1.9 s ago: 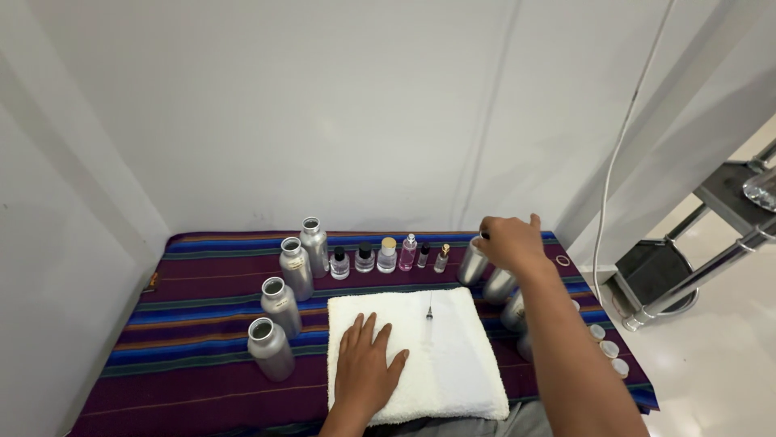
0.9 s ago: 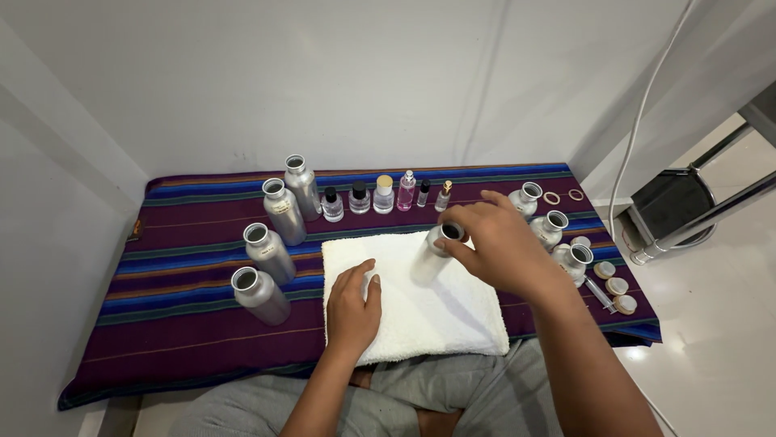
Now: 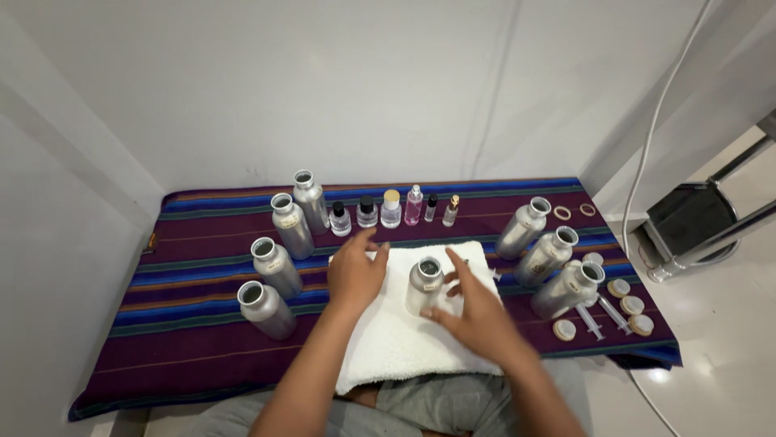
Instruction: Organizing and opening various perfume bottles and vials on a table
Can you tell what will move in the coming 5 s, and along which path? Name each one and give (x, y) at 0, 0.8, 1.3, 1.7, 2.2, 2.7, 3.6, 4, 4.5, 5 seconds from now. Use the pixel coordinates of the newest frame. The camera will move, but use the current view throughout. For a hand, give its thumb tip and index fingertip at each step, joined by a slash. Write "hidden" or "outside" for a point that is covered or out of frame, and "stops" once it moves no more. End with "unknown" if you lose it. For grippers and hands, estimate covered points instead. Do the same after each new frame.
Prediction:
clear glass perfume bottle: (390, 215) (390, 221) (385, 295) (418, 345) (417, 331) (383, 293) (397, 243) (401, 239) (403, 237) (393, 247)
white spray cap with wooden top: (392, 198) (373, 203) (394, 263) (445, 329) (486, 305) (460, 297) hidden hidden hidden hidden
left hand: (385, 247)/(374, 231) (382, 211)/(373, 197) (404, 305)/(384, 262) (444, 362)/(430, 321) (433, 350)/(420, 311) (400, 298)/(382, 270) (422, 249)/(416, 215) (421, 246)/(424, 225) (422, 243)/(429, 226) (405, 237)/(402, 235)
right hand: (427, 317)/(448, 249) (408, 321)/(422, 296) (466, 273)/(454, 234) (444, 340)/(427, 330) (480, 324)/(469, 306) (441, 296)/(454, 282) (401, 309)/(428, 267) stops

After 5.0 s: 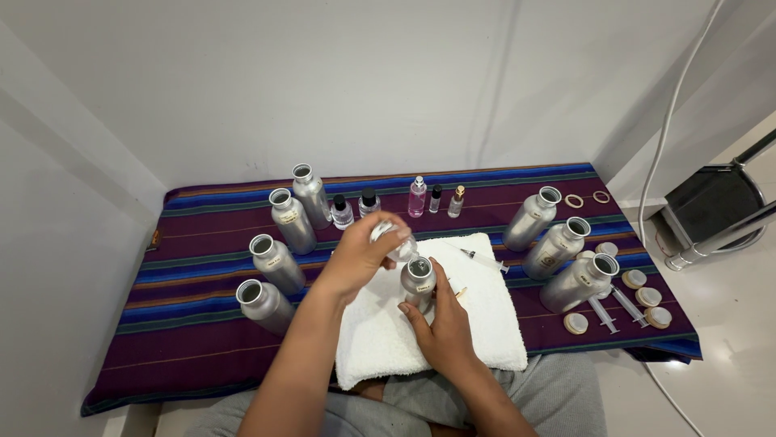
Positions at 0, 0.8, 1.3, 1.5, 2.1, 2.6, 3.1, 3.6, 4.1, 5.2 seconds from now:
open aluminum bottle: (418, 284) (418, 284) (418, 284) (414, 287) (502, 182) (489, 195) (502, 193) stops
open aluminum bottle: (531, 218) (531, 218) (531, 218) (531, 218) (531, 218) (531, 218) (531, 220) (505, 220) (411, 302) (427, 302)
clear glass perfume bottle: (395, 243) (365, 315) (366, 317) (378, 322) (389, 326) (388, 328) (392, 324) (389, 324) (372, 308) (396, 254)
left hand: (407, 232)/(404, 230) (363, 318)/(366, 297) (393, 319)/(364, 301) (404, 325)/(376, 305) (412, 334)/(387, 306) (405, 338)/(389, 300) (409, 333)/(391, 303) (411, 332)/(388, 306) (387, 320)/(365, 288) (421, 262)/(408, 232)
right hand: (403, 305)/(433, 260) (451, 299)/(474, 265) (422, 289)/(443, 242) (407, 280)/(411, 260) (497, 162)/(514, 149) (485, 177)/(498, 165) (536, 206)/(544, 192) (499, 220)/(504, 193) (406, 300)/(407, 280) (398, 323)/(412, 271)

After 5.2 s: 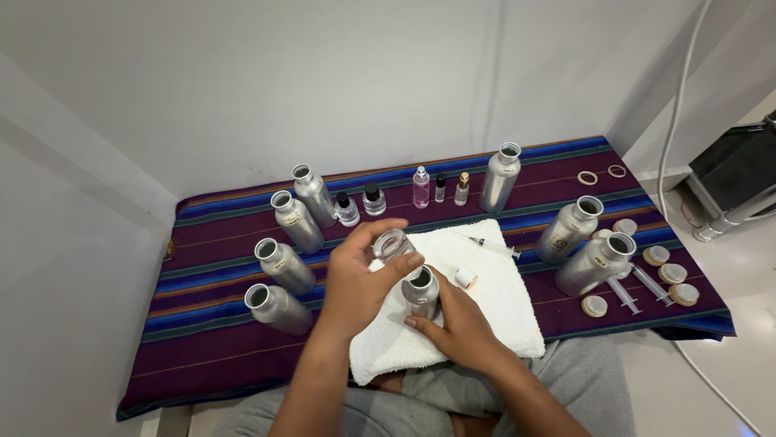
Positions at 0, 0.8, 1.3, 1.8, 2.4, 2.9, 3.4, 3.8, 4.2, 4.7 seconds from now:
clear glass perfume bottle: (395, 249) (401, 245) (399, 245) (398, 247) (384, 267) (398, 276) (424, 264) (423, 275) (412, 262) (412, 260)
left hand: (420, 256)/(406, 225) (421, 234)/(410, 224) (422, 239)/(409, 226) (422, 247)/(411, 226) (410, 265)/(393, 249) (428, 272)/(419, 260) (449, 270)/(440, 249) (448, 273)/(440, 258) (443, 261)/(429, 248) (442, 260)/(428, 247)
right hand: (405, 317)/(416, 263) (405, 319)/(413, 278) (405, 319)/(413, 275) (405, 318)/(414, 271) (404, 319)/(415, 267) (410, 315)/(411, 281) (413, 317)/(419, 296) (419, 317)/(418, 308) (413, 319)/(419, 274) (414, 321)/(418, 278)

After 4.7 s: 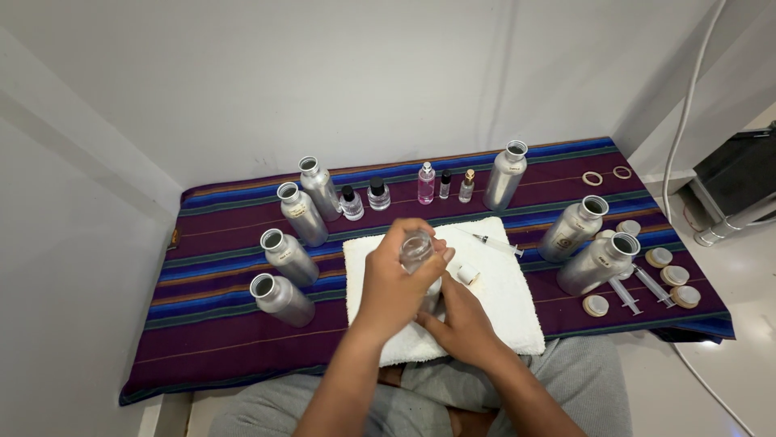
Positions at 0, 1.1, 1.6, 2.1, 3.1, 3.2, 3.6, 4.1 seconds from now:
open aluminum bottle: (430, 299) (430, 299) (436, 270) (531, 185) (534, 195) stops
open aluminum bottle with emblem: (572, 229) (572, 229) (572, 229) (572, 229) (561, 228) (568, 223) (502, 226) (431, 279)
clear glass perfume bottle: (417, 251) (363, 288) (394, 293) (401, 295) (401, 295) (403, 296) (398, 295) (386, 297)
left hand: (447, 252)/(434, 238) (385, 294)/(360, 270) (411, 299)/(389, 273) (421, 304)/(396, 274) (417, 304)/(392, 274) (418, 303)/(400, 279) (414, 300)/(393, 276) (403, 298)/(379, 271)
right hand: (416, 313)/(421, 271) (419, 306)/(438, 245) (438, 254)/(439, 236) (541, 159)/(556, 151) (573, 217)/(583, 199) (579, 213)/(587, 189) (519, 221)/(522, 191) (431, 277)/(420, 248)

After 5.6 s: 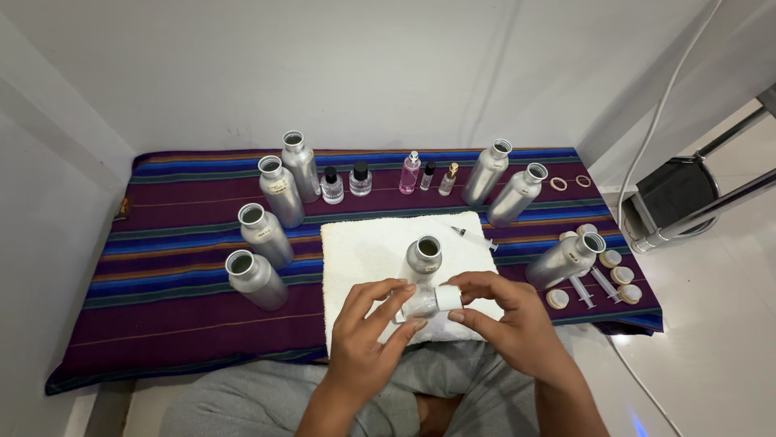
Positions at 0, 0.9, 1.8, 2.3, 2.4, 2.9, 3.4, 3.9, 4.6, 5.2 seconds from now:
clear glass perfume bottle: (416, 305) (433, 310) (394, 198) (399, 176) stops
white spray cap with wooden top: (449, 297) (459, 307) (392, 184) (401, 158) stops
pink perfume bottle: (409, 175) (409, 175) (409, 175) (409, 175) (409, 175) (409, 175) (409, 175) (408, 176) (505, 254) (445, 292)
silver spray nozzle: (413, 155) (413, 155) (413, 155) (413, 155) (413, 155) (413, 155) (413, 155) hidden hidden (473, 267)
left hand: (419, 317)/(412, 286) (427, 322)/(419, 294) (398, 205)/(379, 188) (401, 214)/(390, 199) (401, 213)/(387, 196) (403, 198)/(391, 179) (377, 216)/(385, 228) (376, 242)/(377, 239) (376, 257)/(378, 251) (462, 311)/(446, 266)
right hand: (451, 315)/(449, 284) (460, 303)/(468, 321) (459, 300)/(456, 302) (455, 302)/(452, 302) (455, 302)/(451, 302) (455, 303)/(451, 303) (475, 256)/(469, 258) (412, 163)/(414, 156) (502, 230)/(518, 229) (492, 309)/(491, 222)

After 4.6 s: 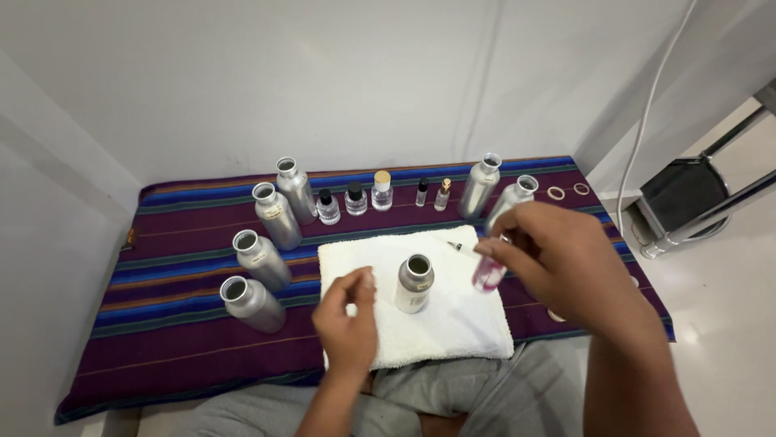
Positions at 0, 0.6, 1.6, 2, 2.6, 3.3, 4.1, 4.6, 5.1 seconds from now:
pink perfume bottle: (490, 271) (431, 311) (389, 296) (381, 287) (378, 268) (391, 231) (401, 220) (420, 215) (419, 214)
silver spray nozzle: hidden (457, 285) (492, 273) hidden hidden hidden hidden hidden hidden
left hand: (365, 277)/(369, 271) (445, 330)/(429, 285) (405, 308)/(383, 276) (397, 294)/(379, 272) (399, 280)/(374, 234) (409, 212)/(393, 202) (423, 210)/(409, 200) (444, 215)/(437, 198) (439, 214)/(434, 199)
right hand: (483, 247)/(500, 245) (467, 330)/(464, 242) (489, 281)/(493, 268) (448, 285)/(455, 270) (399, 305)/(423, 260) stops

